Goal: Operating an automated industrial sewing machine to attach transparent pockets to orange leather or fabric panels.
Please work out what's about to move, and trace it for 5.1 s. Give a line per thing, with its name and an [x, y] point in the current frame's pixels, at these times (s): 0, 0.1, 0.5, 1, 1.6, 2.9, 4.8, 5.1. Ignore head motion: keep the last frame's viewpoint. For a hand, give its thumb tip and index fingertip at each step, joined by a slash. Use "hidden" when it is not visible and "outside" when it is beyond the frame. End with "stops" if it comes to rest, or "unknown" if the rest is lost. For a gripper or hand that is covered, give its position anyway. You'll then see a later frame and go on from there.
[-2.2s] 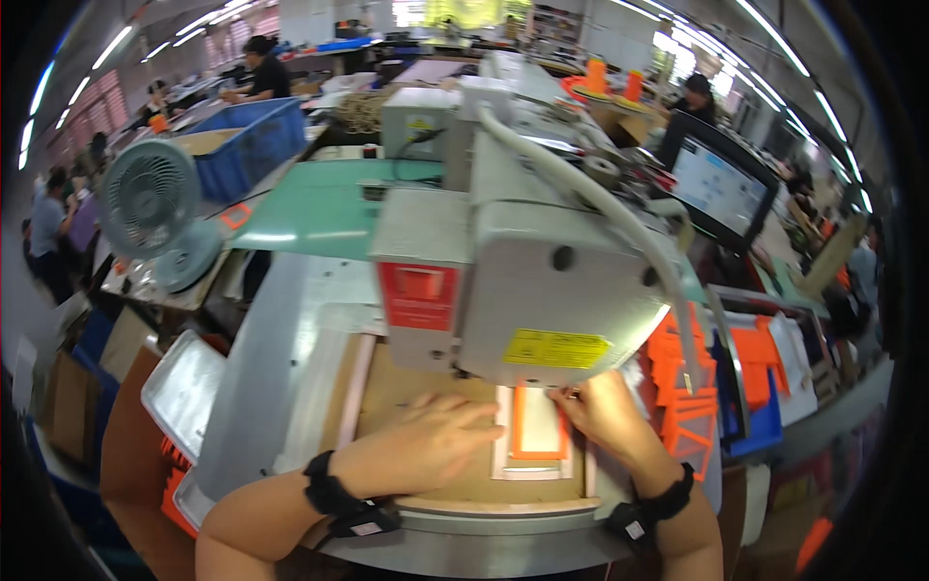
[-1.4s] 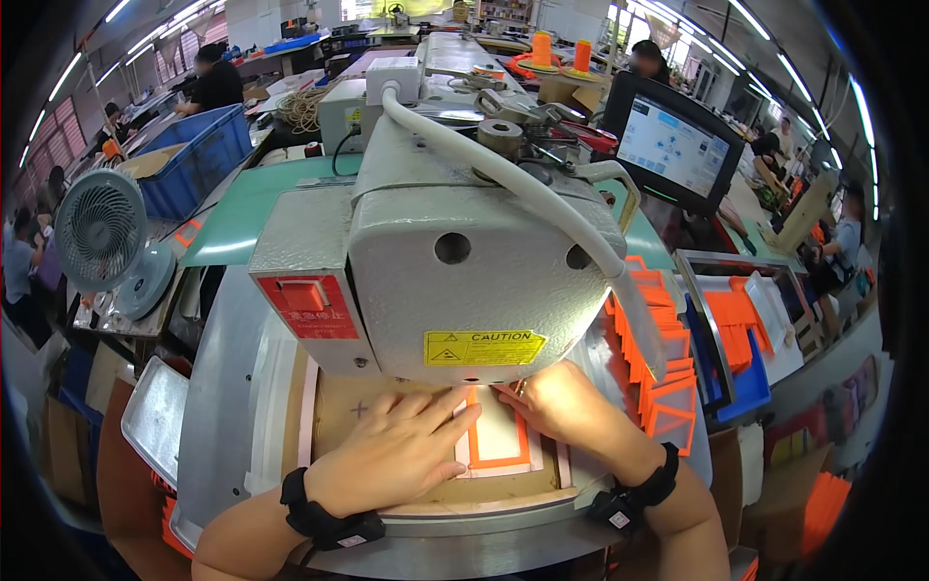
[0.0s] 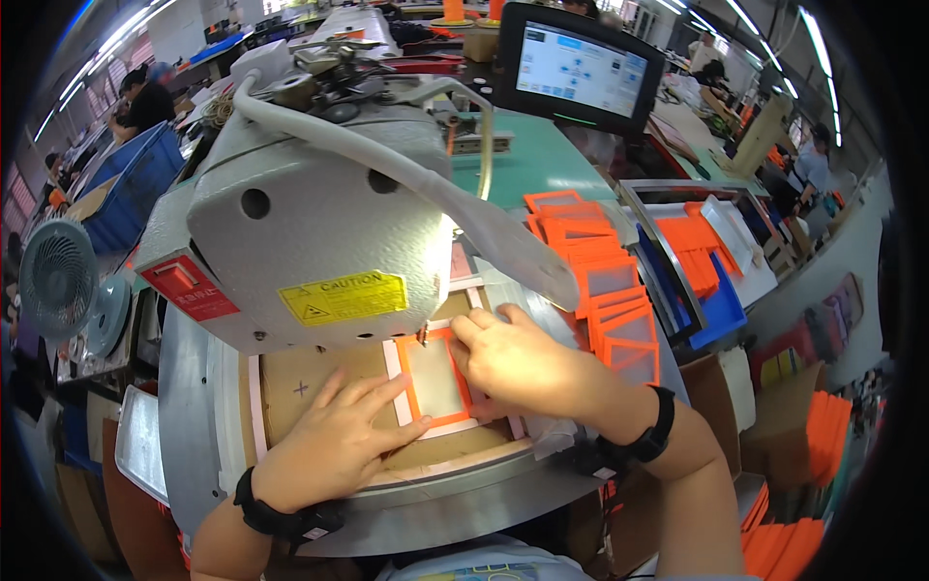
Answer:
orange panel with silver lining: hidden hidden hidden [623, 432] [617, 436] [620, 442] [440, 445] [385, 353]
left hand: [392, 447]/[428, 426] [391, 443]/[426, 424] [359, 448]/[389, 423] outside outside [399, 574]/[400, 576] [310, 551]/[306, 526] [237, 413]/[218, 377]
right hand: [481, 409]/[471, 353] [480, 408]/[472, 356] [665, 451]/[664, 394] [623, 471]/[618, 469] [599, 471]/[602, 470] [618, 473]/[614, 471] [602, 406]/[623, 355] [549, 367]/[563, 335]

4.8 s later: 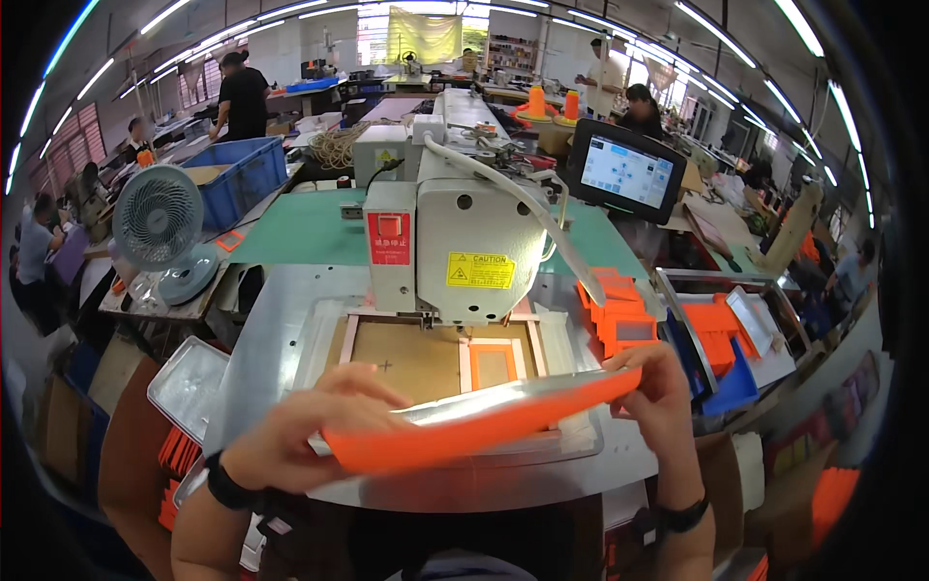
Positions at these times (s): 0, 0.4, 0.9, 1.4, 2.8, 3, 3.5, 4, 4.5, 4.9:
orange panel with silver lining: [486, 418] [456, 346] [444, 370] [441, 380] [455, 375] [447, 372] [453, 376] [442, 381] stops
left hand: [374, 461]/[391, 424] [335, 356]/[335, 321] [333, 415]/[343, 400] [345, 437]/[359, 424] [400, 450]/[418, 440] [392, 450]/[413, 439] [404, 449]/[412, 438] [413, 430]/[424, 364] [420, 433]/[447, 363] [435, 455]/[442, 369]
right hand: [613, 400]/[629, 358] [576, 359]/[587, 335] [557, 410]/[552, 397] [548, 434]/[542, 418] [544, 396]/[533, 385] [530, 377]/[513, 366] [520, 383]/[522, 365] [524, 411]/[526, 345] [530, 411]/[527, 346] [527, 400]/[523, 349]

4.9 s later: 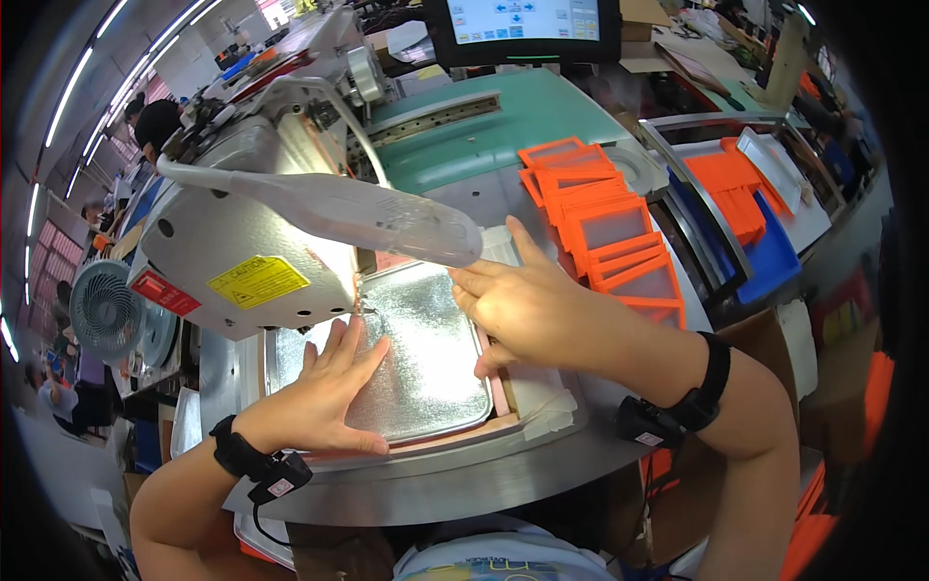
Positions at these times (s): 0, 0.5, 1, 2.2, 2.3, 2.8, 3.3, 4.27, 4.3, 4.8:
orange panel with silver lining: [386, 359] [387, 356] [382, 358] [379, 371] [382, 370] [366, 373] [343, 374] [351, 361] [352, 361] [372, 354]
left hand: [388, 455]/[379, 344] [383, 457]/[372, 344] [402, 453]/[418, 369] [411, 450]/[427, 371] [415, 452]/[430, 373] [394, 458]/[412, 376] [369, 460]/[386, 385] [355, 414]/[370, 348] [354, 412]/[368, 348] [332, 380]/[345, 338]
right hand: [485, 362]/[467, 293] [480, 328]/[471, 303] [504, 387]/[485, 294] [505, 398]/[477, 293] [510, 393]/[480, 292] [491, 403]/[471, 312] [461, 413]/[447, 321] [444, 358]/[432, 295] [445, 359]/[432, 295] [435, 304]/[421, 252]

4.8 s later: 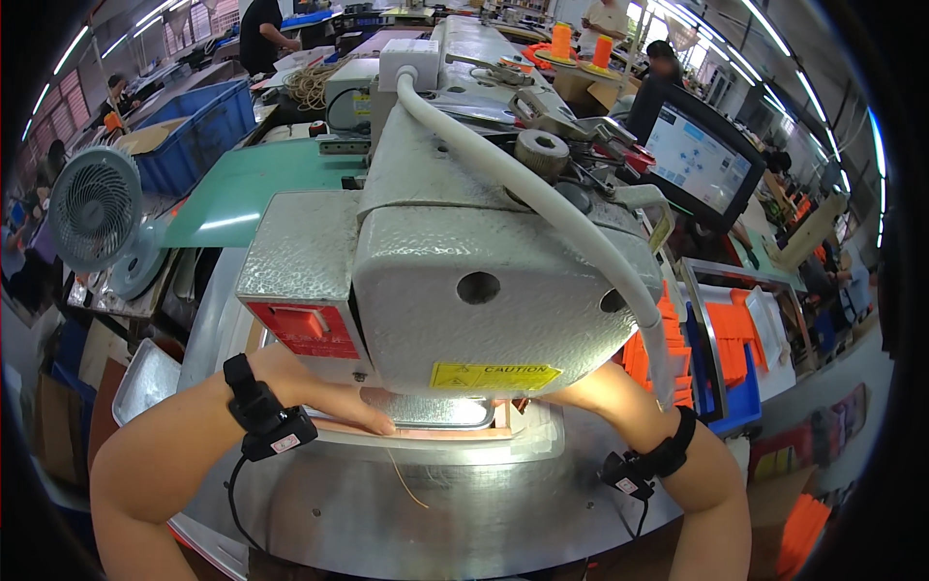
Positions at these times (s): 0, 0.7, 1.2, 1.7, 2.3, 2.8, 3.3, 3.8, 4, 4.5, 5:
orange panel with silver lining: [428, 410] [458, 407] [473, 412] [461, 404] [437, 415] [418, 422] [378, 464] [275, 528] outside outside outside
right hand: [504, 379]/[499, 321] [520, 329]/[504, 325] [554, 359]/[533, 324] [539, 384]/[523, 313] [538, 444]/[560, 379] [534, 427]/[539, 385] [491, 415]/[474, 381] [470, 437]/[456, 412] [443, 459]/[425, 434] [529, 372]/[531, 378] [444, 495]/[432, 483]

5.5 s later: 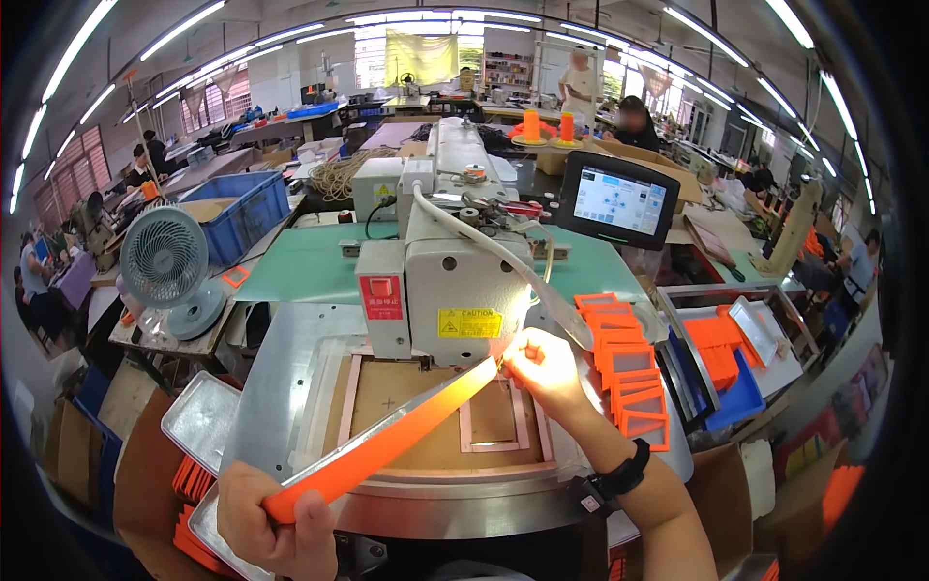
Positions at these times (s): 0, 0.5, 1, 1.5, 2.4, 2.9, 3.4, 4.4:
orange-edged transparent pocket: hidden hidden [411, 440] [347, 454] [262, 510] hidden hidden hidden
orange panel with silver lining: [385, 439] [369, 433] [354, 439] [279, 456] [219, 501] [184, 536] [253, 535] hidden
left hand: [297, 487]/[273, 512] [289, 431]/[270, 471] [248, 418]/[245, 467] [139, 441]/[174, 440] [120, 506]/[137, 471] [166, 561]/[161, 551] [240, 552]/[233, 544] [399, 424]/[403, 376]
right hand: [504, 356]/[505, 359] [500, 349]/[500, 353] [503, 351]/[508, 359] [409, 459]/[397, 438] [324, 514]/[322, 498] [290, 570]/[246, 547] [512, 525]/[495, 511] [646, 454]/[658, 421]

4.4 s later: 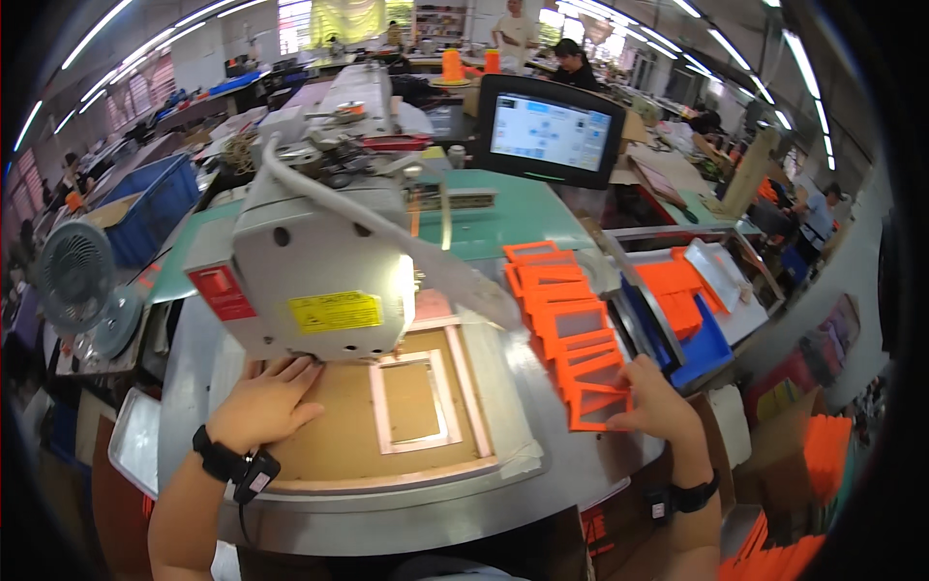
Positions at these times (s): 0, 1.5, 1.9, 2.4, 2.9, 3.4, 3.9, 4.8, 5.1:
orange-edged transparent pocket: [599, 407] [408, 404] [411, 407] [420, 411] [419, 415] [417, 405] [416, 406] [415, 395] [415, 395]
left hand: [322, 420]/[320, 363] [366, 453]/[384, 413] [369, 469]/[382, 422] [385, 472]/[394, 423] [396, 459]/[393, 398] [388, 443]/[393, 387] [389, 448]/[404, 406] [373, 452]/[389, 429] [359, 443]/[383, 421]
right hand: [611, 427]/[622, 388] [431, 417]/[423, 372] [442, 419]/[421, 379] [439, 415]/[423, 377] [441, 427]/[441, 393] [455, 431]/[438, 373] [454, 437]/[440, 378] [656, 481]/[656, 477] [586, 504]/[589, 506]

